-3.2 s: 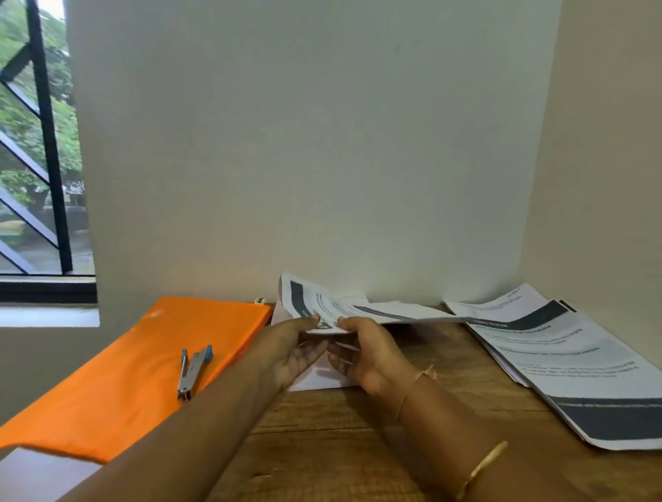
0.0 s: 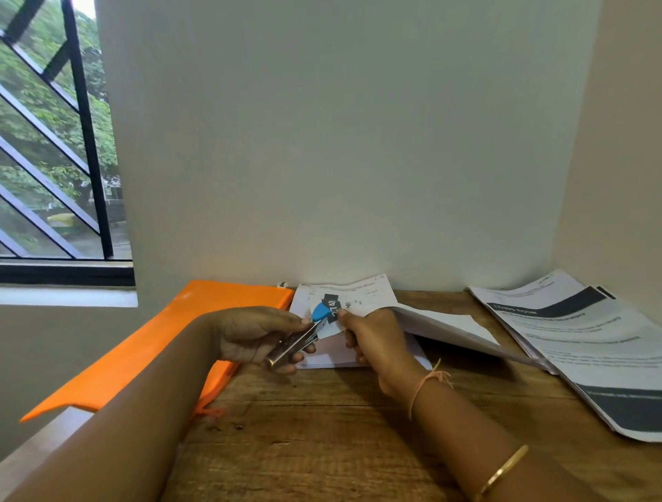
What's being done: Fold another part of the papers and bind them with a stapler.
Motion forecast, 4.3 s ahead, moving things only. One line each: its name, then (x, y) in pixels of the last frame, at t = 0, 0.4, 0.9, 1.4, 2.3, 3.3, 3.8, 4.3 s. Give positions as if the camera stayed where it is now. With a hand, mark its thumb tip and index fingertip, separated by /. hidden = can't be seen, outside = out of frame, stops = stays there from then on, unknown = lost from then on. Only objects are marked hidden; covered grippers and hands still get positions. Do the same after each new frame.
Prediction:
metal stapler with blue tip: (300, 337) (297, 332) (299, 325) (301, 330) (306, 333) (244, 327) (221, 339) (221, 339)
thin bundle of printed papers with numbered header: (424, 325) (436, 333) (427, 331) (425, 332) (423, 334) (420, 330) (419, 331) (362, 355)
left hand: (313, 321)/(310, 330) (311, 322)/(315, 334) (324, 297)/(321, 330) (330, 301)/(324, 335) (334, 305)/(327, 325) (251, 323)/(220, 332) (329, 307)/(331, 339) (275, 310)/(277, 305)
right hand: (340, 309)/(337, 325) (339, 314)/(339, 323) (339, 317)/(333, 318) (340, 321)/(333, 323) (341, 318)/(332, 322) (342, 313)/(337, 315) (334, 312)/(332, 344) (361, 296)/(348, 308)

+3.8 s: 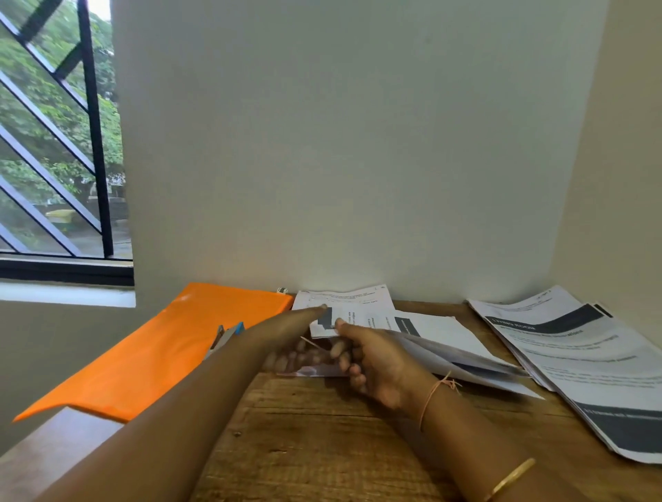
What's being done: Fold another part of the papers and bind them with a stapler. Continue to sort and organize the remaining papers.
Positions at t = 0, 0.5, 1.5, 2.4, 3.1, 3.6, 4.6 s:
thin bundle of printed papers with numbered header: (419, 343) (361, 364) (343, 341) (377, 324) (362, 334) (355, 338) (351, 332)
left hand: (329, 315)/(330, 347) (276, 316)/(277, 311) (267, 276)/(240, 263) (308, 359)/(297, 332) (322, 334)/(315, 321) (344, 388)/(318, 338) (338, 375)/(312, 355)
right hand: (335, 320)/(333, 353) (363, 305)/(349, 317) (418, 325)/(420, 335) (447, 326)/(441, 330) (426, 324)/(423, 333) (413, 337)/(417, 342) (404, 356)/(404, 344)

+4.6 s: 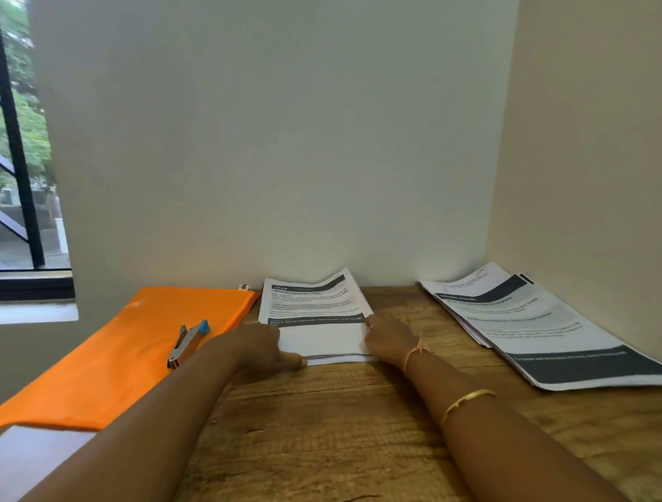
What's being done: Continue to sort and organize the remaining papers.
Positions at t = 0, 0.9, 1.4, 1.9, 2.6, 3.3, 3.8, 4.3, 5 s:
thin bundle of printed papers with numbered header: (317, 320) (300, 319) (300, 319) (300, 319) (300, 319) hidden hidden hidden hidden
stack of printed task sheets: (528, 326) (528, 326) (542, 323) (516, 317) (400, 253) (360, 258) (354, 323) (341, 341) (337, 338)
Living Room wall decorations sheet: (528, 326) (528, 326) (545, 324) (523, 318) (406, 256) (363, 262) (355, 326) (343, 340) (345, 334)
left hand: (308, 358)/(280, 344) (511, 363)/(510, 361) unknown
right hand: (367, 335)/(366, 325) (523, 359)/(534, 360) (530, 349)/(531, 354) (540, 337)/(535, 339) (453, 272)/(459, 272) (423, 280)/(415, 273) (403, 293)/(396, 287) (382, 309)/(375, 305) (388, 300)/(387, 304)

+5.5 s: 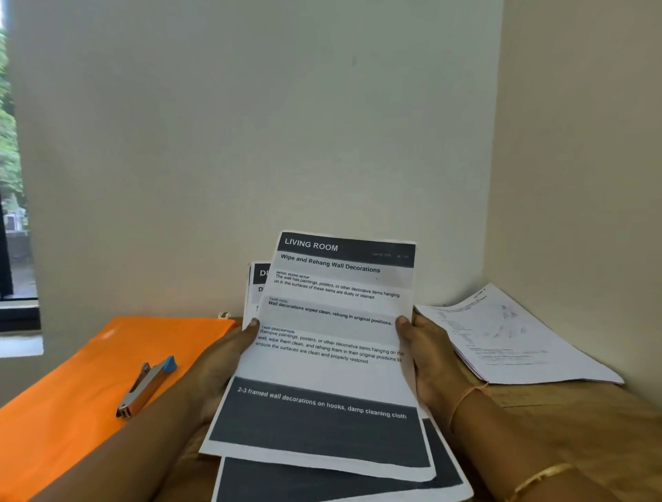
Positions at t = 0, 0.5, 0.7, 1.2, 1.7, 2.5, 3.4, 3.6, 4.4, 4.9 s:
stack of printed task sheets: (321, 383) (268, 381) (273, 371) (258, 356) (265, 354) (277, 365) (254, 366) (264, 366) (264, 355) (267, 347)
Living Room wall decorations sheet: (331, 347) (387, 364) (413, 380) (425, 388) (451, 404) (451, 404) (451, 404) (451, 404) hidden hidden
Dressing Table metal tools sheet: (257, 285) (267, 382) (272, 372) (255, 356) (261, 356) (279, 366) (402, 331) (450, 377) (464, 393) (464, 393)
Dressing Table powder compact sheet: hidden hidden hidden hidden hidden hidden (257, 365) (264, 366) (264, 355) (270, 344)
left hand: (261, 320)/(275, 324) (235, 311)/(248, 315) (220, 304)/(234, 313) (193, 290)/(198, 312) (195, 289)/(207, 300) (212, 292)/(216, 311) (212, 302)/(204, 323) (211, 300)/(203, 321) (196, 292)/(193, 311) (194, 282)/(203, 292)
right hand: (394, 321)/(385, 324) (449, 323)/(440, 335) (456, 334)/(452, 334) (357, 396)/(366, 359) (381, 301)/(361, 313) (347, 340)/(344, 341) (478, 338)/(470, 346) (495, 359)/(500, 345) (354, 305)/(352, 323) (328, 322)/(324, 321)

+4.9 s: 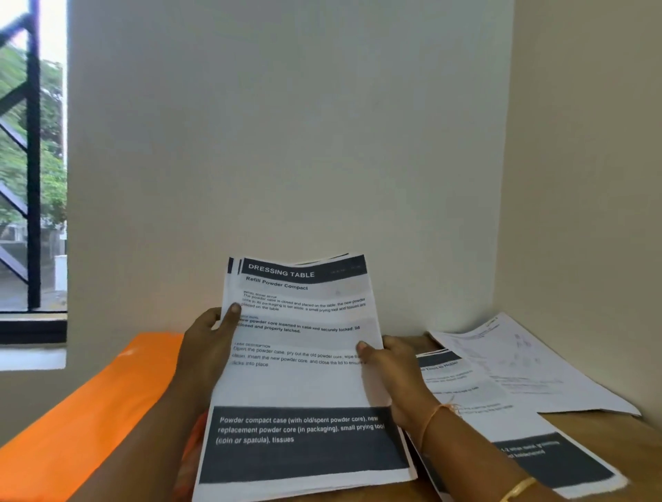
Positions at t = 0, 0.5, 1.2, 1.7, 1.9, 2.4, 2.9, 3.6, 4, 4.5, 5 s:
stack of printed task sheets: (302, 367) (290, 381) (292, 370) (254, 371) (266, 368) (294, 367) (296, 370) (293, 371) (296, 372) (297, 355) (304, 350)
Dressing Table powder compact sheet: (304, 365) (322, 344) (323, 345) (345, 338) (371, 317) (455, 338) (467, 405) (455, 408) (464, 421) (498, 410) (498, 410)
Kitchen range hood cleaning sheet: hidden (252, 287) (257, 285) (247, 357) (266, 371) (307, 371) (309, 375) (306, 377) (308, 379) (306, 359) (322, 339)
left hand: (237, 303)/(244, 312) (247, 316)/(265, 321) (244, 310)/(253, 315) (228, 312)/(237, 327) (229, 315)/(230, 338) (238, 317)/(239, 337) (236, 319)/(233, 341) (234, 320)/(232, 344) (236, 321)/(233, 344) (231, 311)/(239, 321) (246, 310)/(250, 309)
right hand: (357, 346)/(354, 344) (374, 332)/(368, 336) (373, 336)/(366, 334) (407, 331)/(399, 323) (430, 332)/(419, 326) (497, 331)/(490, 337) (478, 382)/(491, 345) (407, 400)/(423, 373) (427, 434)/(418, 390) (358, 337)/(361, 345) (374, 340)/(366, 332)

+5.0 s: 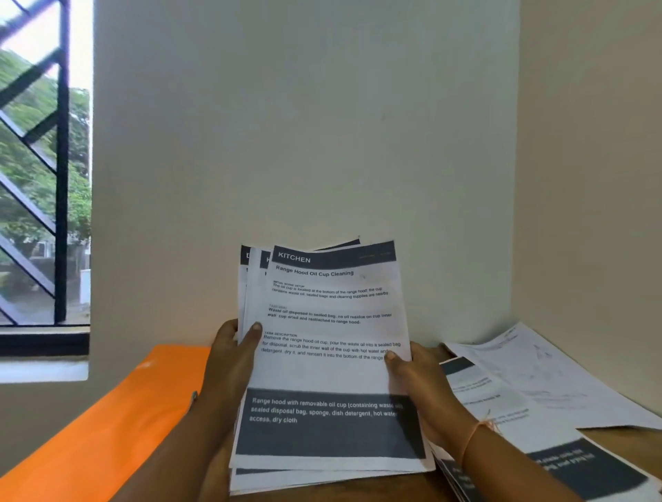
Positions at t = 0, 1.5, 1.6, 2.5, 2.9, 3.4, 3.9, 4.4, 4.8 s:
stack of printed task sheets: (316, 362) (309, 367) (317, 368) (329, 363) (337, 364) (321, 376) (329, 375) (333, 376) (337, 377)
Kitchen range hood cleaning sheet: (329, 352) (437, 361) (477, 397) (525, 455) (525, 455) (525, 455) (525, 455) hidden hidden
Kitchen refrigerated sandwich sheet: (263, 269) (311, 367) (318, 369) (332, 364) (341, 362) (352, 351) (480, 367) (506, 435) (495, 455)
left hand: (257, 322)/(261, 321) (256, 334)/(261, 331) (259, 335)/(264, 331) (266, 332)/(274, 329) (275, 331)/(281, 332) (262, 330)/(270, 333) (264, 336)/(272, 339) (270, 338)/(277, 340) (274, 337)/(280, 339)
right hand: (385, 351)/(378, 344) (492, 352)/(487, 359) (508, 364)/(516, 353) (429, 334)/(424, 346) (412, 346)/(413, 357) (421, 343)/(416, 355) (535, 361)/(539, 360) (540, 396)/(539, 369) (459, 342)/(454, 369)

